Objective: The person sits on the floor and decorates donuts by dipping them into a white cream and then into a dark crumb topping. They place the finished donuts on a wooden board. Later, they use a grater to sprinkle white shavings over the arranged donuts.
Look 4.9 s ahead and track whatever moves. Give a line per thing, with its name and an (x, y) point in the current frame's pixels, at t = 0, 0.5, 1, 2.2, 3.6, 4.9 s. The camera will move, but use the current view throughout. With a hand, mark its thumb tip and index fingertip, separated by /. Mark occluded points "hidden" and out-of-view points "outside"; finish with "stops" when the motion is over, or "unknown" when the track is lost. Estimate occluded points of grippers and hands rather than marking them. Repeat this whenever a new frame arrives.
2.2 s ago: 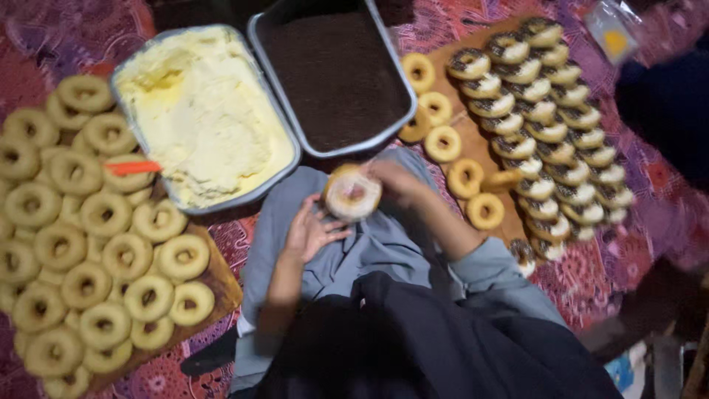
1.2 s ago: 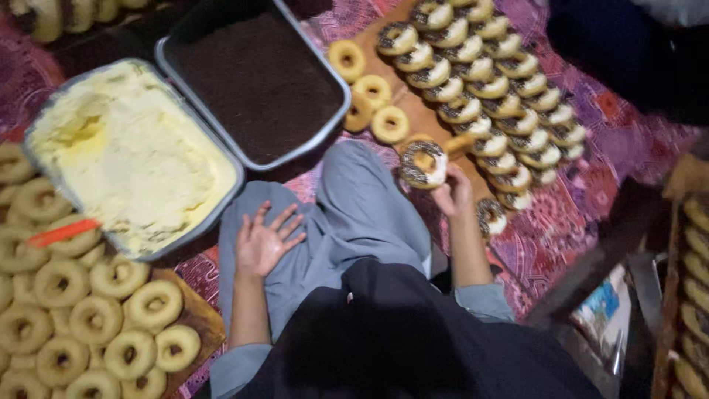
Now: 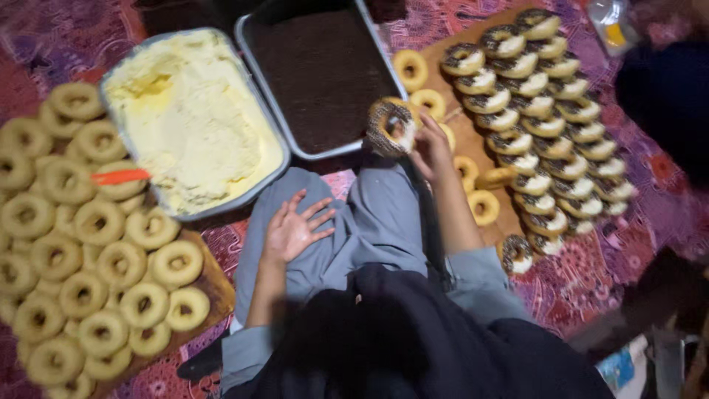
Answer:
ring donut: (393, 126) (518, 230) (512, 243) (455, 211) stops
ring donut: (496, 176) (496, 176) (496, 176) (367, 184) (148, 163) (232, 193)
ring donut: (481, 207) (481, 207) (481, 207) (353, 202) (194, 235) (221, 198)
left hand: (283, 201)/(305, 191) (295, 197)/(310, 184) (299, 193)/(313, 180) (352, 219)/(341, 192) (144, 267)/(163, 234) (183, 208)/(203, 183)
right hand: (419, 134)/(417, 112) (530, 243)/(541, 239) (531, 250)/(543, 242) (397, 183)/(378, 170) (151, 186)/(128, 178) (254, 216)/(215, 191)

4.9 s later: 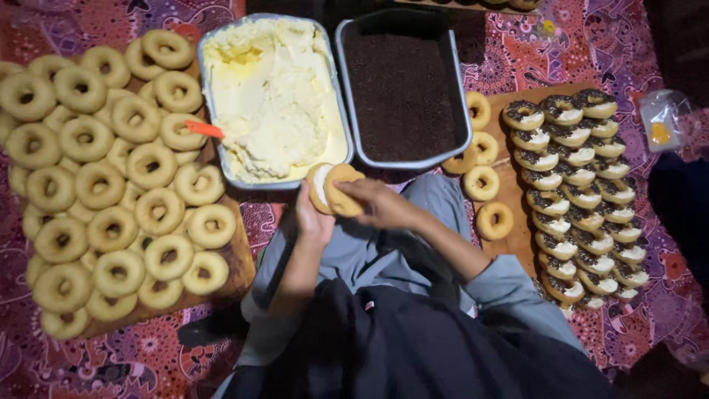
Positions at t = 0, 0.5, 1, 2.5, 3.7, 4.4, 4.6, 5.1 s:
ring donut: (345, 190) (392, 112) (515, 233) (517, 225) stops
ring donut: (321, 188) (348, 214) (353, 207) (420, 130) (536, 278) (555, 282) (560, 279) (517, 225)
ring donut: (494, 221) (494, 221) (494, 221) (494, 221) (494, 221) (494, 221) (494, 221) (516, 224)
left hand: (300, 184)/(322, 170) (320, 208)/(345, 198) (330, 197)/(353, 194) (341, 190)/(356, 186) (363, 186)/(380, 185) (362, 188)/(379, 188) stops
right hand: (362, 218)/(342, 183) (394, 129)/(393, 112) (523, 247)/(516, 232) (429, 130)/(423, 117) (532, 301)/(573, 300) (519, 288)/(564, 278) (521, 286)/(561, 275) (522, 219)/(535, 225)

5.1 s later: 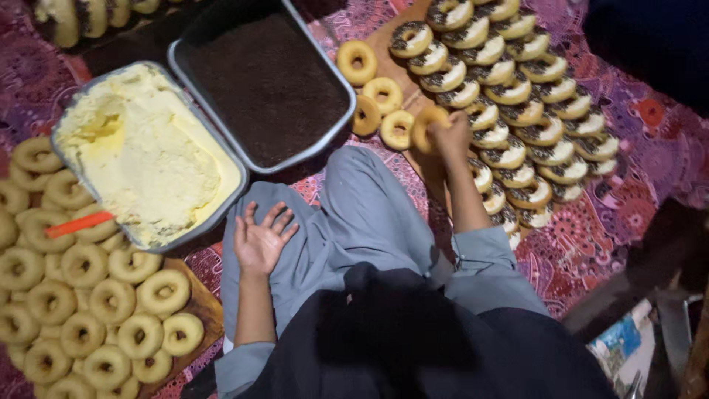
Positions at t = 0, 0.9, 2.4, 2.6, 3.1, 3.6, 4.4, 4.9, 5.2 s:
ring donut: (430, 129) (193, 219) (141, 271) (145, 222) (173, 183) (176, 209) (274, 118) (430, 124) (419, 132)
ring donut: (398, 130) (213, 236) (178, 265) (192, 239) (200, 204) (207, 221) (259, 220) (247, 214) (250, 221)
left hand: (235, 216)/(254, 203) (161, 264)/(159, 250) (124, 290)/(132, 258) (125, 269)/(138, 236) (146, 239)/(160, 209) (158, 238)/(172, 210) (224, 231)/(240, 211) (215, 220)/(233, 206) (221, 220)/(247, 205)
right hand: (425, 124)/(441, 120) (196, 245)/(180, 211) (163, 278)/(127, 283) (165, 240)/(131, 231) (179, 220)/(162, 191) (198, 242)/(162, 207) (289, 106)/(273, 96) (450, 127)/(454, 115) (398, 138)/(393, 129)

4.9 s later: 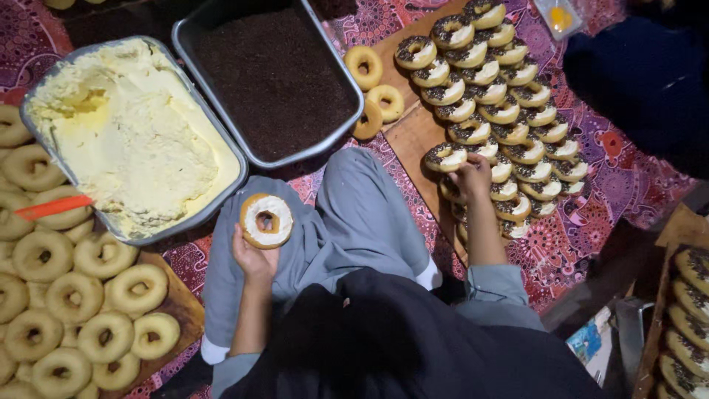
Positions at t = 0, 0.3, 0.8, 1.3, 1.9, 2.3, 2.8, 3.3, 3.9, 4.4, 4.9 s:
ring donut: (445, 157) (443, 165) (428, 168) stops
ring donut: (266, 221) (273, 229) (244, 117) (315, 119) (426, 149) (380, 151) stops
ring donut: (368, 120) (368, 120) (368, 120) (368, 120) (368, 120) (366, 138) (393, 116) (206, 225) (135, 210) (127, 236) (148, 214)
ring donut: (384, 103) (384, 103) (384, 103) (384, 103) (384, 103) (384, 103) (402, 108) (191, 242) (178, 272) (179, 263) (199, 241)
left hand: (233, 223)/(253, 211) (245, 225)/(272, 212) (229, 225)/(246, 215) (234, 222)/(249, 209) (242, 213)/(257, 203) (243, 217)/(260, 204) (245, 215)/(262, 204) (153, 255)/(171, 226) (127, 304)/(139, 274) (132, 297)/(138, 269) (151, 267)/(165, 238)
right hand: (464, 164)/(469, 153) (423, 168)/(418, 158) (260, 112)/(259, 101) (356, 107)/(343, 105) (444, 154)/(450, 144) (368, 131)/(382, 110) (397, 108)/(411, 103) (206, 254)/(196, 229) (130, 242)/(109, 234) (118, 271)/(95, 254) (158, 251)/(132, 233)

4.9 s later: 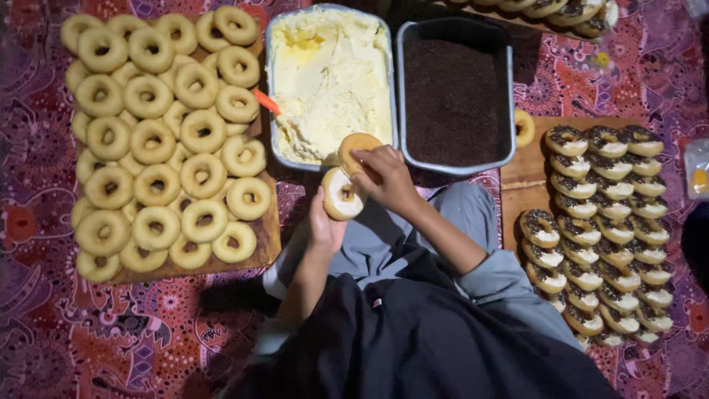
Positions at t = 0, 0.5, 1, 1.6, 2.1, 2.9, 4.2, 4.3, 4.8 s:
ring donut: (360, 154) (376, 180) (449, 144) (557, 234) (511, 224) stops
ring donut: (343, 193) (357, 185) (378, 217) (403, 219) (424, 233) (532, 192) (498, 199) stops
ring donut: (523, 127) (523, 127) (523, 127) (523, 127) (523, 127) (523, 127) (473, 123) (420, 113) (247, 204)
ring donut: (248, 198) (248, 198) (248, 198) (248, 198) (248, 198) (248, 198) (248, 198) (247, 213) (266, 226)
left hand: (318, 188)/(338, 175) (340, 178)/(362, 166) (355, 206)/(378, 201) (384, 204)/(408, 205) (405, 207)/(424, 216) (418, 214)/(412, 205) (243, 206)/(215, 204) (244, 209)/(224, 206) (224, 217)/(246, 201)
right hand: (355, 185)/(353, 160) (392, 206)/(373, 182) (445, 156)/(446, 150) (575, 249)/(583, 241) (448, 211)/(431, 206) (553, 197)/(538, 188) (500, 120)/(484, 111) (437, 115)/(436, 108) (267, 223)/(258, 208)

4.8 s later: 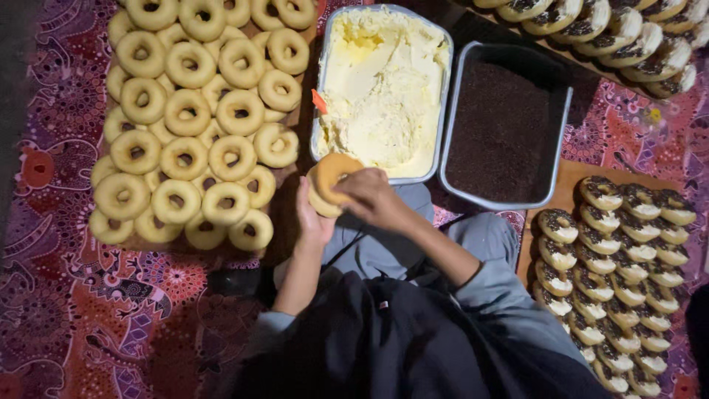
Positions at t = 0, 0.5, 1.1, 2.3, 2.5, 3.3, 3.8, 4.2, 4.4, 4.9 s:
ring donut: (338, 177) (353, 154) (348, 202) (484, 154) (517, 178) (583, 227) (601, 233) stops
ring donut: (323, 197) (331, 192) (334, 184) (397, 226) (391, 230) (391, 228) (483, 191) (468, 168) (510, 194) (568, 208)
left hand: (299, 181)/(321, 170) (298, 183)/(325, 174) (313, 175)/(339, 167) (381, 202)/(401, 204) (381, 208)/(403, 214) (386, 213)/(409, 218) (430, 204)/(442, 219) (427, 198)/(439, 218) (430, 201)/(444, 222) (432, 199)/(449, 222)
right hand: (346, 200)/(343, 183) (347, 176)/(350, 157) (365, 229)/(361, 206) (471, 157)/(478, 146) (519, 183)/(511, 170) (591, 246)/(595, 242) (514, 197)/(503, 189) (483, 173)/(482, 163) (550, 197)/(536, 186) (595, 217)/(602, 213)

